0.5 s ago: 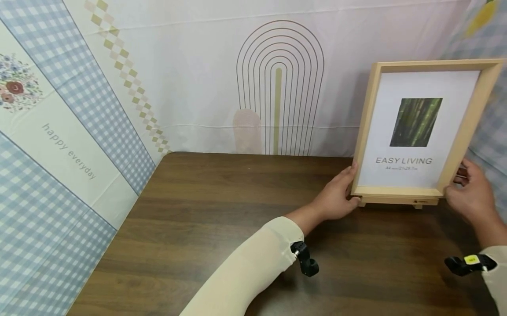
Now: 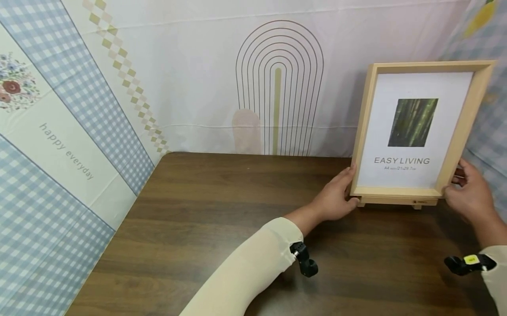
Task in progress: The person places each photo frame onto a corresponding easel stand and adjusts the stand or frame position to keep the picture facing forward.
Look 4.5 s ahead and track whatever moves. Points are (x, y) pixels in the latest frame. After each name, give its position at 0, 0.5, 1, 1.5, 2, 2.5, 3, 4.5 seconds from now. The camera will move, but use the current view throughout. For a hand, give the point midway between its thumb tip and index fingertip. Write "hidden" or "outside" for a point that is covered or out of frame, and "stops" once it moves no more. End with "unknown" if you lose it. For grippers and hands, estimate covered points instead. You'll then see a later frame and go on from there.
wooden photo frame with forest picture: (412, 131) (412, 131) (412, 131) (399, 131) (395, 132) (387, 131) (378, 132) (349, 138)
small wooden easel stand: (396, 201) (396, 201) (396, 201) (385, 201) (382, 201) (375, 200) (367, 201) (339, 210)
left hand: (357, 181) (355, 181) (352, 183) (345, 181) (340, 181) (337, 184) (329, 184) (301, 191)
right hand: (449, 170) (444, 187) (439, 187) (426, 185) (423, 185) (417, 185) (407, 186) (380, 194)

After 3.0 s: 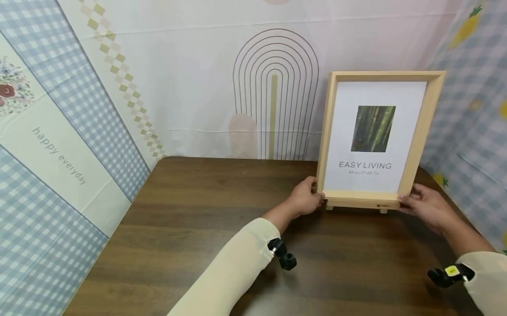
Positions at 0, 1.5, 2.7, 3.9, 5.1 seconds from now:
wooden photo frame with forest picture: (372, 137) (344, 143) (323, 142) (306, 141) (289, 140)
small wooden easel stand: (362, 205) (336, 214) (317, 211) (301, 211) (285, 209)
left hand: (325, 188) (298, 195) (279, 194) (265, 193) (250, 192)
right hand: (401, 190) (375, 198) unknown

